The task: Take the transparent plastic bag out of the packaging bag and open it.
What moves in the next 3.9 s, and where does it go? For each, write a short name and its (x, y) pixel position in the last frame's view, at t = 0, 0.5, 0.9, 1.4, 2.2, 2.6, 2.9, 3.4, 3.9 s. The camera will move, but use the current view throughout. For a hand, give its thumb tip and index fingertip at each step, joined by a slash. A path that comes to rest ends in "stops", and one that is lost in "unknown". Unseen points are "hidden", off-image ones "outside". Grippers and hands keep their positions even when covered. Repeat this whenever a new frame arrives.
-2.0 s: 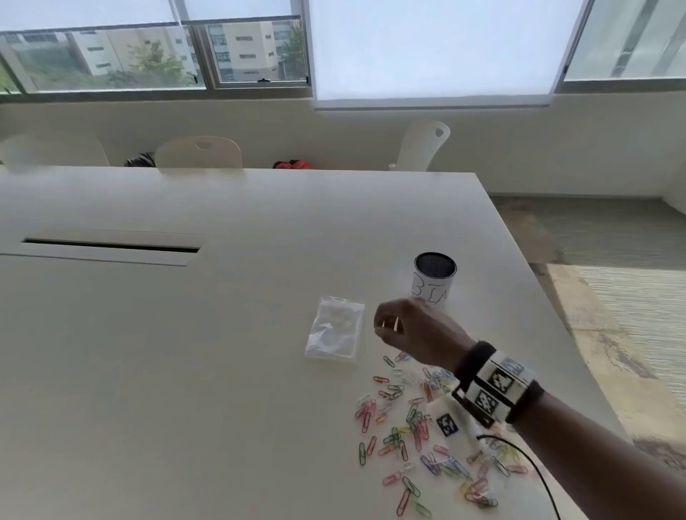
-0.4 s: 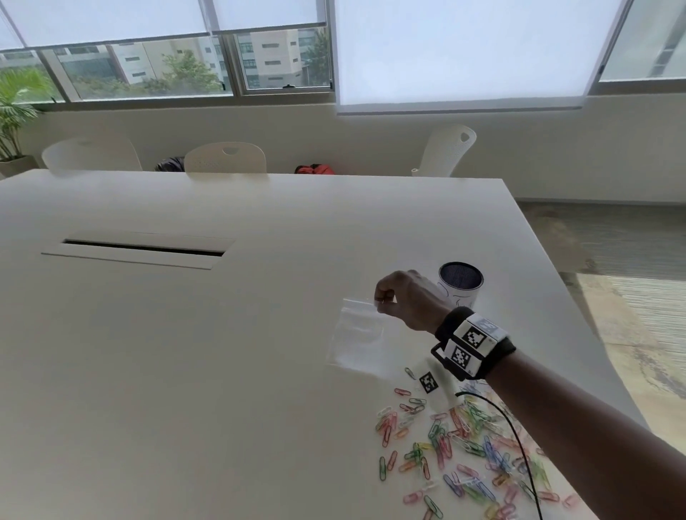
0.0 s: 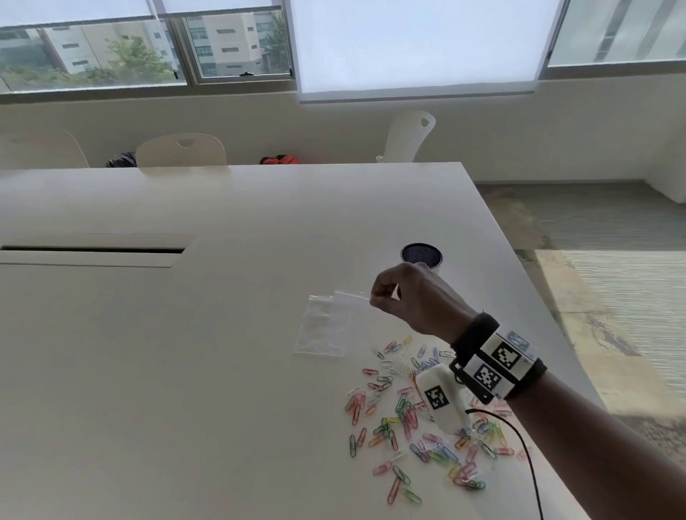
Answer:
transparent zip plastic bag: hidden hidden (399, 364) (400, 350) (411, 313) (407, 309) (401, 308) (394, 305) (389, 319)

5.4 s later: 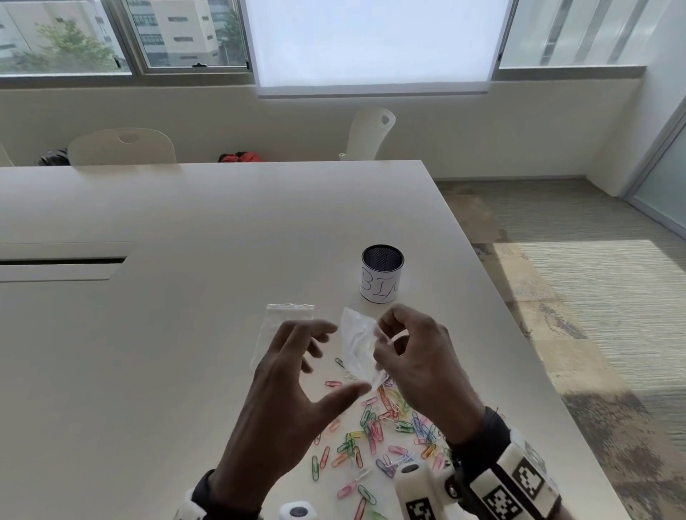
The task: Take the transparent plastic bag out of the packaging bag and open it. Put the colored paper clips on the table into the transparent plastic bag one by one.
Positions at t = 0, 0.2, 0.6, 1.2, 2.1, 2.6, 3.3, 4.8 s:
transparent zip plastic bag: (360, 345) (343, 362) (335, 377) (292, 385) (297, 393) (305, 393) (305, 393) (286, 409)
left hand: (370, 389)/(340, 331) (371, 434)/(338, 312) (344, 423)/(332, 325) (296, 423)/(285, 356) (308, 431)/(293, 366) (324, 429)/(301, 368) (322, 427)/(299, 371) (296, 444)/(278, 389)
right hand: (377, 339)/(378, 340) (360, 355)/(364, 352) (352, 364)/(354, 361) (362, 352)/(359, 346) (366, 368)/(366, 384) (353, 359)/(352, 353) (332, 353)/(327, 348) (333, 390)/(331, 400)

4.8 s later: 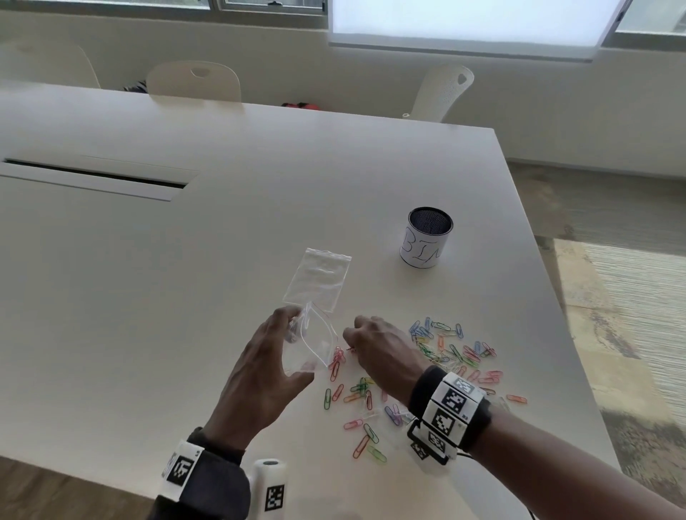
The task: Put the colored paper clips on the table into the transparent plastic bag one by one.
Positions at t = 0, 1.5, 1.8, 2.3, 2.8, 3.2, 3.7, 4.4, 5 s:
transparent zip plastic bag: (310, 340) (305, 334) (290, 327) (293, 331) (297, 329) (302, 329) (306, 325) (315, 328) (320, 328)
pinch of red and orange paper clips: (337, 362) (337, 362) (337, 362) (331, 366) (334, 367) (346, 368) (339, 347) (328, 312) hidden
left hand: (314, 373)/(305, 320) (303, 364)/(296, 312) (290, 360)/(283, 310) (292, 363)/(286, 312) (298, 359)/(294, 310) (303, 357)/(299, 306) (307, 356)/(305, 305) (320, 356)/(313, 302) (323, 356)/(318, 307)
right hand: (356, 336)/(352, 345) (354, 308)/(351, 304) (348, 337)/(343, 327) (319, 382)/(319, 357) (322, 398)/(313, 359) (341, 381)/(326, 352) (361, 360)/(350, 372) (327, 304)/(322, 299) (335, 300)/(327, 295)

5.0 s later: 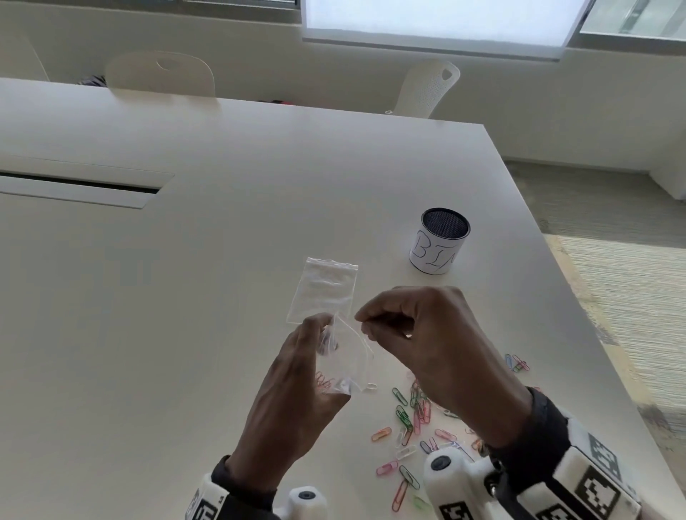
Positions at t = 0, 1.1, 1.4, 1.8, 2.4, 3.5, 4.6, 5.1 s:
transparent zip plastic bag: (343, 357) (371, 356) (372, 358) (372, 358) (360, 363) stops
pinch of mixed-color paper clips: hidden (439, 362) (445, 361) (449, 350) (367, 344) hidden hidden hidden
pinch of green and white paper clips: hidden hidden hidden hidden hidden (416, 381) (434, 361) (393, 333)
left hand: (348, 390)/(340, 332) (374, 392)/(368, 333) (376, 393)/(369, 332) (378, 392)/(369, 331) (368, 392)/(366, 328) stops
right hand: (367, 326)/(358, 321) (426, 374)/(423, 352) (434, 369)/(430, 362) (448, 351)/(444, 340) (372, 351)/(365, 345) (403, 407)/(407, 355) (427, 372)/(424, 361) (386, 345)/(383, 332)

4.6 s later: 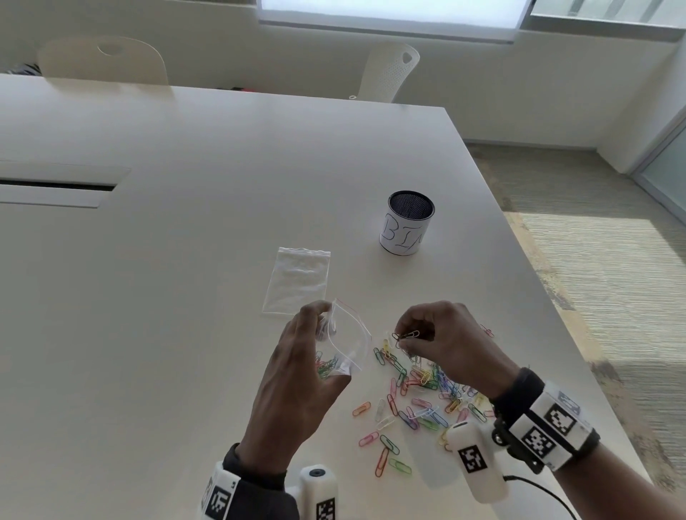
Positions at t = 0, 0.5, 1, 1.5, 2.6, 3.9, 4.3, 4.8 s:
transparent zip plastic bag: (343, 341) (339, 341) (343, 340) (323, 338) (312, 342) (329, 342) (335, 340) (330, 345)
pinch of green and white paper clips: (406, 336) (365, 312) hidden hidden hidden hidden hidden hidden
pinch of pale paper clips: hidden hidden hidden (348, 368) hidden hidden (397, 317) (354, 341)
left hand: (349, 371)/(335, 316) (345, 372)/(336, 313) (347, 371)/(335, 315) (334, 361)/(323, 312) (321, 368)/(309, 317) (334, 371)/(324, 316) (339, 369)/(327, 313) (335, 372)/(328, 311)
right hand: (401, 347)/(397, 337) (358, 324)/(355, 311) (375, 304)/(369, 295) (484, 304)/(469, 299) (345, 373)/(343, 365) (395, 346)/(392, 355) (382, 311)/(383, 306) (344, 326)/(337, 321)

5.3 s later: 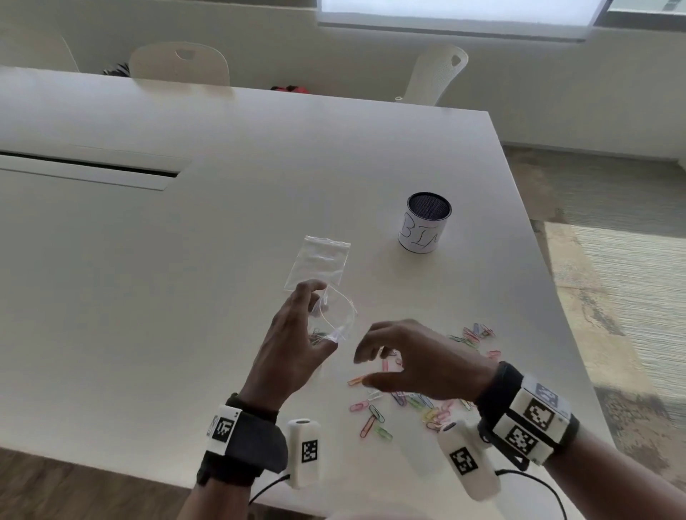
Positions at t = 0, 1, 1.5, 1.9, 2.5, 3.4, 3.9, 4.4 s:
small bunch of colored paper clips: hidden (371, 400) (398, 358) (400, 358) (402, 344) (346, 297) hidden hidden
right hand: (365, 389)/(353, 364) (368, 419)/(352, 402) (392, 376)/(384, 353) (395, 377)/(379, 351) (400, 350)/(399, 353) (338, 289)/(339, 286) (376, 294)/(374, 294) (376, 359)/(379, 354)

